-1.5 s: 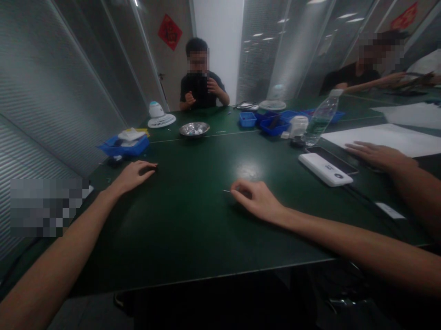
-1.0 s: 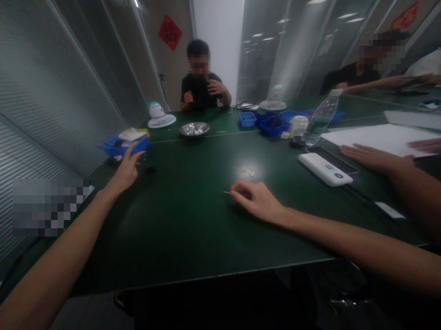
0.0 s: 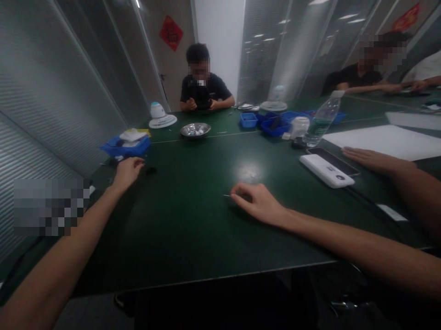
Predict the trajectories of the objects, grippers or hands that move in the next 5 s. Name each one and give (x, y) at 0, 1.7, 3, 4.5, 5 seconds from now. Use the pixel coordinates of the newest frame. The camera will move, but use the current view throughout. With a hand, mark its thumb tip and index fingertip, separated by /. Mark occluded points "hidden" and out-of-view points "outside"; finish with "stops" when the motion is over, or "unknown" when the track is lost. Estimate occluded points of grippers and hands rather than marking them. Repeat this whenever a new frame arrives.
small black plastic piece: (151, 171) (151, 171) (151, 171) (215, 204) (218, 205)
thin metal-tipped hand tool: (230, 195) (230, 197) (230, 198) (227, 204) (224, 202)
left hand: (143, 165)/(144, 162) (151, 172)/(155, 171) (151, 171)/(151, 171) (215, 208)/(221, 196) (218, 211)/(223, 195)
right hand: (234, 197)/(233, 198) (234, 198)/(233, 199) (233, 200)/(233, 200) (232, 208)/(230, 206) (226, 205)/(224, 203)

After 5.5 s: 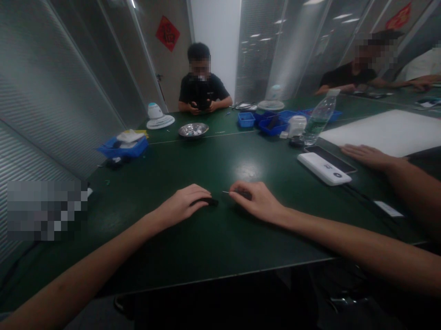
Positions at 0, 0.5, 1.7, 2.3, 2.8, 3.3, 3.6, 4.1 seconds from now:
small black plastic piece: (212, 201) (151, 172) (151, 171) (151, 171) (152, 171) (159, 171) (212, 199) (215, 203)
thin metal-tipped hand tool: (229, 192) (229, 194) (228, 196) (228, 196) (229, 198) (228, 198) stops
left hand: (205, 203)/(213, 199) (147, 177)/(150, 173) (150, 172)/(147, 169) (151, 172)/(148, 170) (148, 175)/(153, 172) (158, 174)/(162, 172) (206, 198)/(212, 197) (211, 204)/(218, 194)
right hand: (232, 195)/(231, 195) (233, 197)/(232, 196) (232, 199)/(230, 198) (232, 200)/(230, 199) (231, 201)/(230, 200) (231, 201)/(230, 200) (231, 203)/(229, 199) (232, 206)/(228, 202)

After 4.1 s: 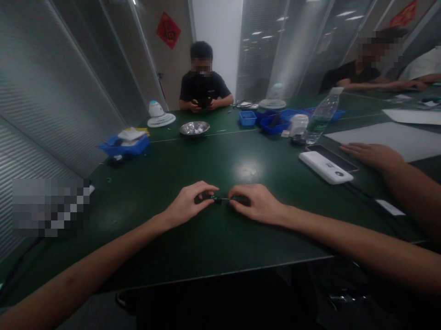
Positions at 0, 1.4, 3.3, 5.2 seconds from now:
small black plastic piece: (216, 201) (159, 167) (152, 167) hidden
left hand: (212, 202)/(219, 192) (159, 172)/(162, 167) (144, 164)/(140, 163) unknown

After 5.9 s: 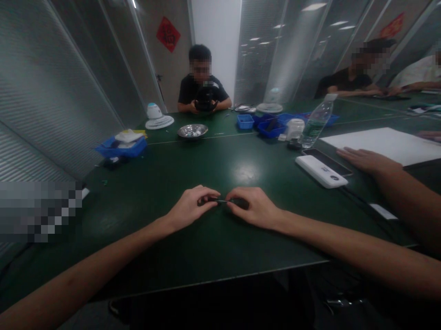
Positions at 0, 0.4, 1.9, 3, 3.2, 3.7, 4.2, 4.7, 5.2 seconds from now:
small black plastic piece: (216, 203) (216, 203) (157, 170) (153, 171) (153, 171) (153, 171) (154, 171) (156, 170) hidden
thin metal-tipped hand tool: (225, 202) (228, 202) (230, 192) (229, 195) stops
left hand: (216, 206)/(221, 197) (214, 205)/(220, 196) (157, 174)/(158, 169) (143, 174)/(141, 174) (145, 173)/(143, 171) (152, 170)/(153, 168) (152, 170)/(153, 170) (153, 176)/(153, 176) (160, 176)/(156, 176)
right hand: (231, 206)/(227, 204) (235, 207)/(232, 206) (234, 196)/(232, 195) (233, 198)/(231, 198) stops

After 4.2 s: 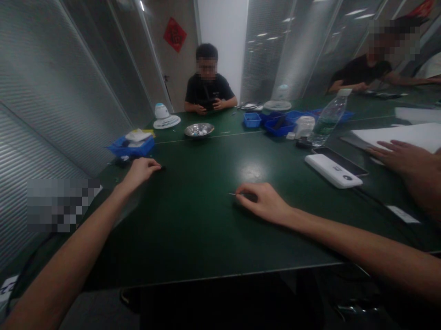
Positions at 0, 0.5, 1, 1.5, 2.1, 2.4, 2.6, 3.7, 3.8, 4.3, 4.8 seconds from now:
small black plastic piece: (162, 169) (164, 169) hidden hidden (163, 169) (161, 170) (161, 170) (218, 203) (218, 203) (219, 204) (221, 206)
thin metal-tipped hand tool: (235, 193) (234, 194) (235, 195) (235, 195) (236, 196) (235, 197) (235, 197) (232, 202) (231, 202) (229, 202) (228, 204)
left hand: (160, 168)/(161, 168) (161, 174)/(161, 174) (168, 174)/(164, 174) (167, 170)/(163, 173) (163, 168)/(162, 169) (150, 161)/(155, 154) (151, 168)/(158, 158) (219, 208)/(222, 205) (219, 208)/(222, 204) (220, 208)/(222, 205) (222, 211)/(224, 207)
right hand: (239, 198)/(237, 197) (239, 198)/(237, 198) (239, 199)/(237, 198) (239, 199)/(237, 198) (239, 200)/(237, 199) (239, 200)/(237, 200) (239, 200)/(237, 200) (245, 205)/(234, 203) (245, 206)/(234, 203) (244, 208)/(231, 203) (241, 210)/(228, 205)

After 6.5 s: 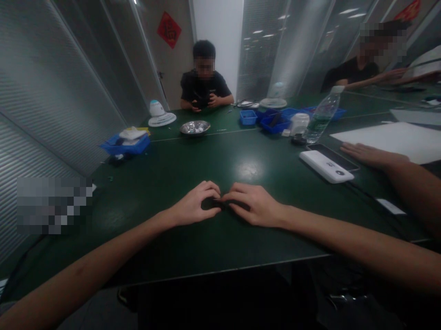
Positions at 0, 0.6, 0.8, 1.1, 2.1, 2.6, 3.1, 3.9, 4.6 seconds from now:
small black plastic piece: (218, 204) (182, 167) (162, 165) stops
left hand: (220, 211)/(222, 205) (182, 172)/(182, 168) (164, 167)/(163, 165) (164, 164)/(161, 156) (163, 163)/(161, 159) (165, 166)/(163, 163) (165, 167)/(163, 164) (162, 169)/(166, 166) (165, 168)/(165, 167)

